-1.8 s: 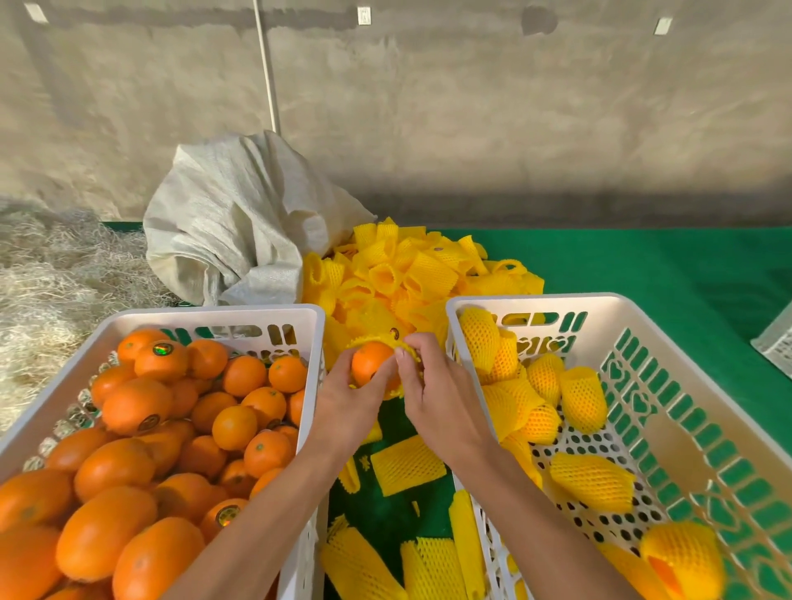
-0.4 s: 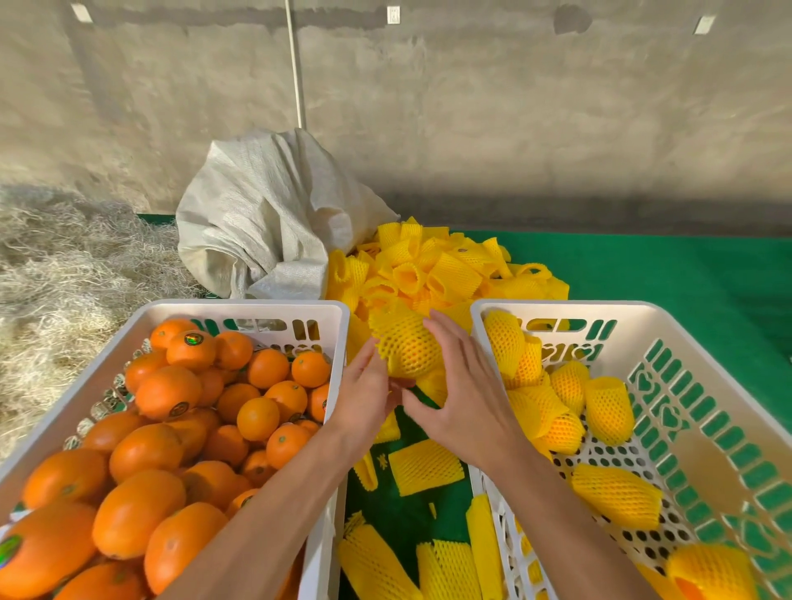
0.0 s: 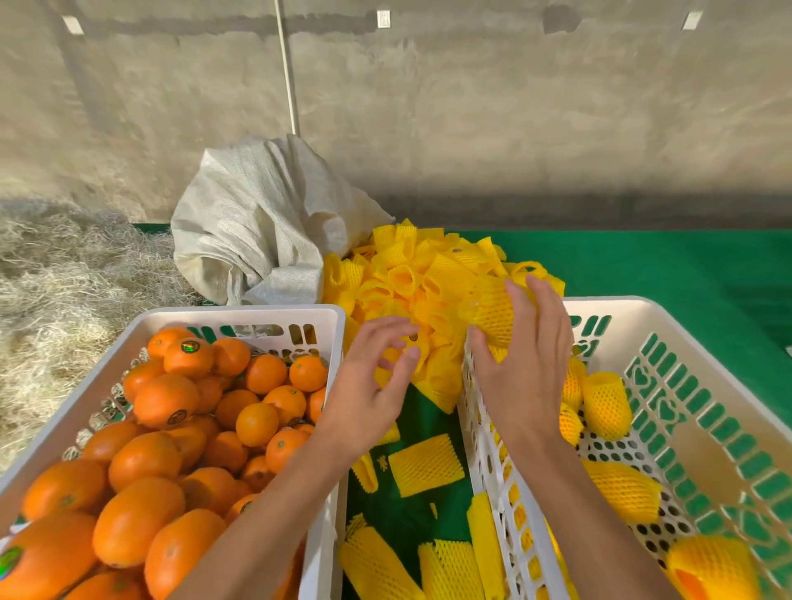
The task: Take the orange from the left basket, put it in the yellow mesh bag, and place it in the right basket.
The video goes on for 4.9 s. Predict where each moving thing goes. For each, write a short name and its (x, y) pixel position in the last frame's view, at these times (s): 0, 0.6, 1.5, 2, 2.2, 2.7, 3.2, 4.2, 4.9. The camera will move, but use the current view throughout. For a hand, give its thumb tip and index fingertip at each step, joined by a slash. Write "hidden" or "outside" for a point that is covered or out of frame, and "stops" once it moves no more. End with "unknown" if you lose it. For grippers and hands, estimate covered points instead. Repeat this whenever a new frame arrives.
orange: (494, 317) (580, 380) hidden hidden hidden hidden hidden hidden hidden
yellow foam mesh sleeve: (493, 312) (615, 428) stops
orange: (257, 424) (257, 424) (257, 424) (257, 424) (257, 424) (257, 424) (253, 416) (342, 314) (358, 334)
yellow foam mesh sleeve: (426, 465) (406, 476) (397, 444) (402, 453) (405, 455) (415, 469) (413, 458) (398, 371) (406, 351)
left hand: (410, 344)/(418, 325) (312, 427)/(300, 405) (290, 412)/(284, 402) (305, 414)/(310, 405) (305, 405)/(295, 377) (316, 417)/(315, 417) (280, 414)/(273, 399) (358, 320)/(330, 285) (348, 329)/(340, 309)
right hand: (478, 327)/(513, 285) (425, 469)/(400, 443) (403, 460)/(407, 442) (399, 456)/(407, 450) (399, 456)/(406, 450) (398, 457)/(405, 452) (394, 434)/(403, 417) (405, 353)/(415, 367) (452, 328)/(441, 327)

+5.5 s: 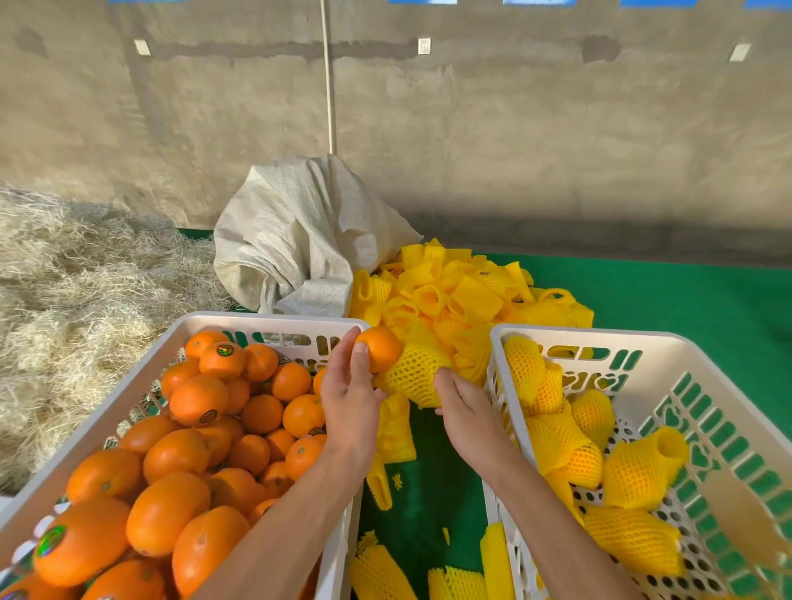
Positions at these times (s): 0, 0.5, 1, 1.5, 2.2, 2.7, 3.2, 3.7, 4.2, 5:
orange: (379, 350) (401, 357) (411, 375) (446, 387) (432, 369) (410, 375) (510, 341) hidden hidden hidden
yellow foam mesh sleeve: (417, 375) (434, 407) (446, 396) (438, 384) (434, 368) (410, 373) (507, 328) (629, 410) stops
orange: (307, 456) (307, 456) (307, 456) (307, 456) (307, 456) (307, 456) (304, 436) (301, 416) (299, 397) (353, 341)
yellow foam mesh sleeve: (379, 485) (379, 485) (379, 485) (379, 485) (379, 485) (379, 485) (379, 485) (379, 485) (368, 469) (392, 397)
left hand: (361, 342)/(357, 324) (380, 347)/(385, 328) (415, 364)/(408, 352) (421, 362)/(441, 365) (414, 355)/(419, 349) (395, 350)/(417, 356) (362, 344)/(360, 330) (330, 448)/(317, 430) (331, 380)/(310, 375) (365, 343)/(356, 319)
right hand: (435, 371)/(418, 390) (445, 399)/(429, 403) (441, 397)/(439, 372) (437, 399)/(440, 390) (434, 397)/(432, 380) (450, 367)/(450, 358) (497, 359)/(529, 313) (418, 419)/(411, 396) (402, 517)/(395, 487) (434, 396)/(419, 394)

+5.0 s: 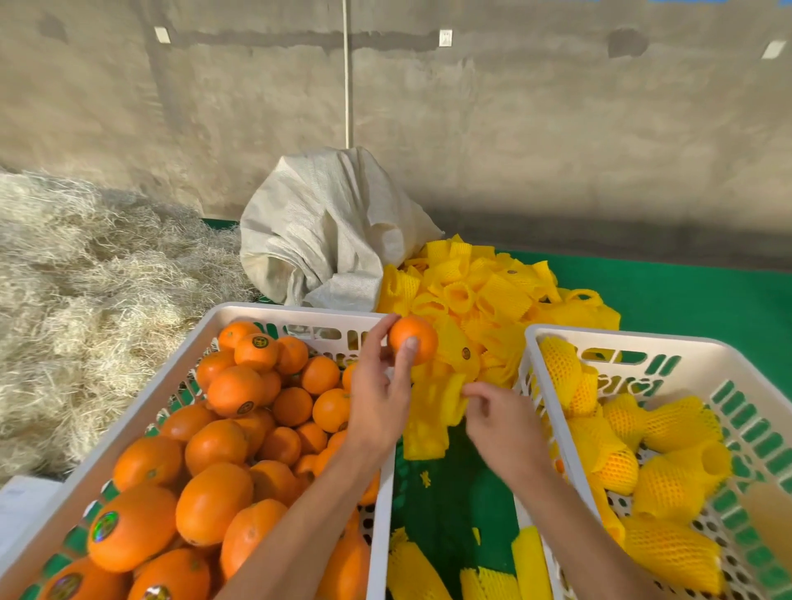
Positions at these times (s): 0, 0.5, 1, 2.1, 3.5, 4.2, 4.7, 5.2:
orange: (412, 339) (412, 344) (473, 354) (475, 368) (443, 377) (549, 333) (604, 388) (660, 445)
yellow foam mesh sleeve: (443, 396) (479, 361) (479, 381) (470, 391) (451, 371) (555, 338) (677, 432) (677, 432)
orange: hidden hidden (358, 437) (358, 437) (358, 437) hidden hidden (343, 415)
left hand: (409, 340)/(397, 315) (396, 343)/(392, 320) (461, 354)/(456, 331) (465, 350)/(472, 365) (466, 374)/(439, 354) (419, 341)/(426, 331) (369, 428)/(365, 408) (364, 406)/(354, 397)
right hand: (472, 396)/(456, 393) (489, 367)/(497, 358) (454, 385)/(474, 346) (456, 388)/(475, 339) (470, 364)/(452, 356) (512, 345)/(575, 312) (479, 401)/(499, 362) (474, 430)/(481, 413)

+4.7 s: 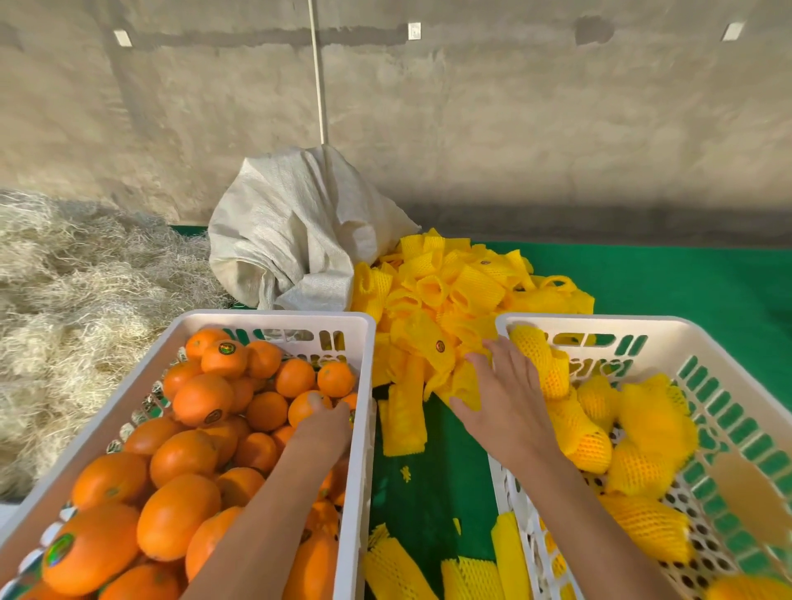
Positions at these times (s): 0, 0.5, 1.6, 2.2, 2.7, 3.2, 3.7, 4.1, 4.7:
orange: (565, 373) (624, 428) stops
orange: hidden (318, 416) (398, 350) (439, 371) (422, 360) (445, 395) (445, 388) (432, 373) (415, 375)
yellow foam mesh sleeve: (463, 386) (459, 390) (450, 375) (436, 404) (453, 365) (455, 367) (442, 372) (422, 367) (426, 355)
left hand: (345, 428)/(342, 407) (338, 406)/(328, 397) (397, 334)/(384, 318) (437, 357)/(444, 351) (413, 338)/(425, 342) (466, 389)/(458, 383) (464, 376)/(408, 353) (428, 346)/(430, 352) (447, 363)/(409, 339)
right hand: (450, 393)/(469, 353) (448, 422)/(455, 405) (444, 391)/(461, 349) (419, 398)/(435, 343) (463, 367)/(466, 339) (474, 353)/(471, 349) (464, 363)/(459, 355) (454, 366)/(450, 341) (449, 379)/(453, 358)

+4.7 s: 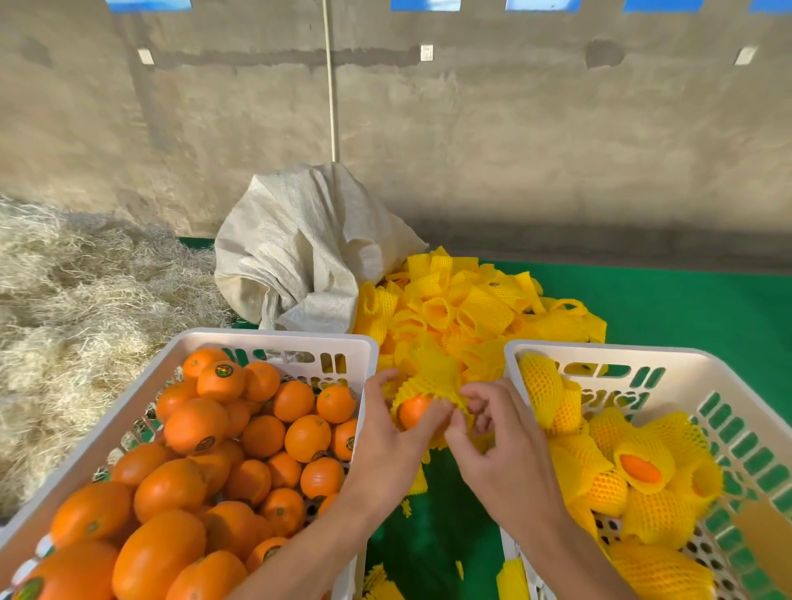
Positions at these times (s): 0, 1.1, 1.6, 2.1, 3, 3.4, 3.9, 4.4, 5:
orange: (417, 409) (411, 396) (520, 373) hidden hidden hidden hidden hidden hidden
yellow foam mesh sleeve: (429, 386) (415, 388) (516, 367) (639, 550) stops
orange: (307, 438) (307, 438) (307, 438) (307, 438) (302, 438) (321, 369) (433, 381) (438, 393) (444, 410)
yellow foam mesh sleeve: (408, 475) (408, 475) (408, 475) (408, 475) (394, 474) (392, 430) (435, 421) (466, 415) (448, 379)
left hand: (452, 399)/(412, 370) (428, 396)/(403, 359) (420, 398)/(408, 347) (337, 454)/(320, 424) (340, 421)/(301, 412) (352, 363)/(310, 358) (418, 355)/(451, 374) (428, 369)/(440, 374) (462, 398)/(433, 379)
right hand: (453, 415)/(459, 393) (446, 417)/(445, 377) (498, 399)/(536, 338) (450, 450)/(447, 427) (418, 523)/(403, 486) (418, 419)/(420, 436) (448, 404)/(460, 400) (459, 398)/(457, 390) (470, 371)/(468, 380)

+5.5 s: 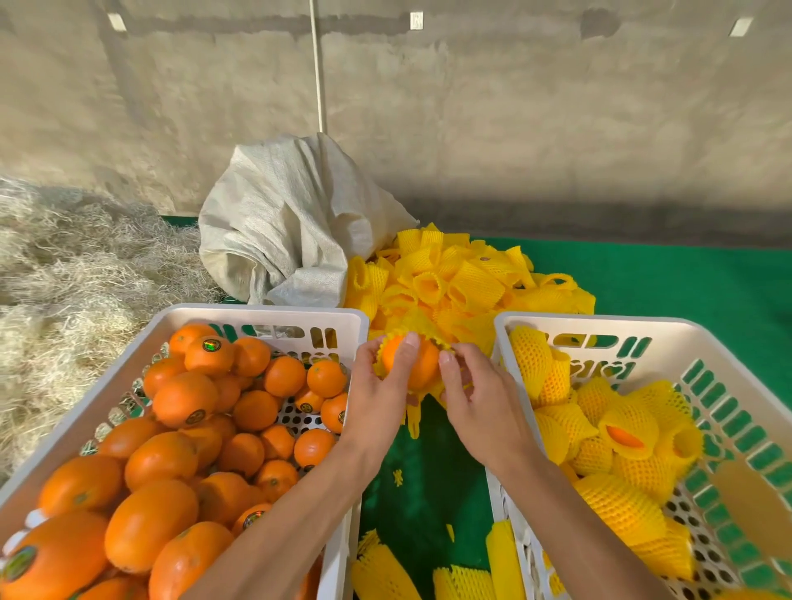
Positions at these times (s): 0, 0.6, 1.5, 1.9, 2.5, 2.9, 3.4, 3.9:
orange: (410, 361) (403, 369) (403, 353) (426, 361) (429, 348) hidden hidden hidden
yellow foam mesh sleeve: (412, 346) (417, 350) (406, 341) (430, 350) (427, 348) (513, 326) (727, 560) (727, 560)
yellow foam mesh sleeve: hidden hidden hidden hidden hidden (455, 401) (455, 401) (412, 415)
left hand: (417, 334)/(403, 332) (426, 354)/(392, 336) (428, 362)/(385, 348) (452, 363)/(427, 341) (437, 379)/(408, 316) (400, 345)/(391, 314) unknown
right hand: (445, 355)/(445, 349) (439, 366)/(443, 358) (439, 370)/(440, 357) (456, 368)/(459, 333) (443, 358)/(459, 314) (498, 351)/(515, 300) (458, 406)/(445, 404) (414, 431)/(405, 411)

